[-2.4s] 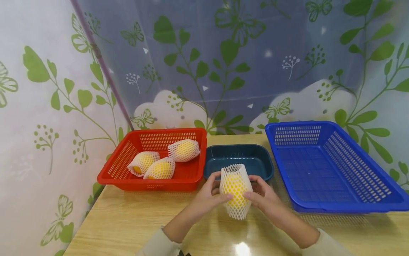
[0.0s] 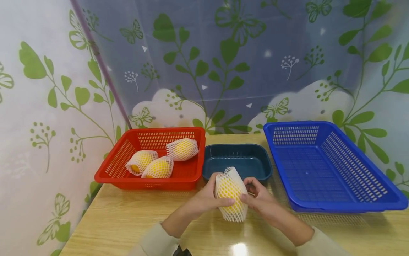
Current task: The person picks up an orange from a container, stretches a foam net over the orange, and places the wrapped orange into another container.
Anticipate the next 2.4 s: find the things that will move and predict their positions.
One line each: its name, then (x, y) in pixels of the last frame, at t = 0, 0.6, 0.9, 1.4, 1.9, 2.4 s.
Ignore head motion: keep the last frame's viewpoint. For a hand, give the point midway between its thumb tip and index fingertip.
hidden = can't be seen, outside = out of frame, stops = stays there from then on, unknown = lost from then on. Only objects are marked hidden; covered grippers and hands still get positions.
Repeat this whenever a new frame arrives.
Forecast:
yellow fruit in white foam net: (231, 194) (212, 175) (192, 156) (177, 145) (179, 152) (185, 161)
left hand: (229, 183) (211, 166) (193, 150) (181, 142) (183, 151) (188, 158)
right hand: (238, 186) (223, 170) (212, 164) (198, 158) (195, 162) (195, 162)

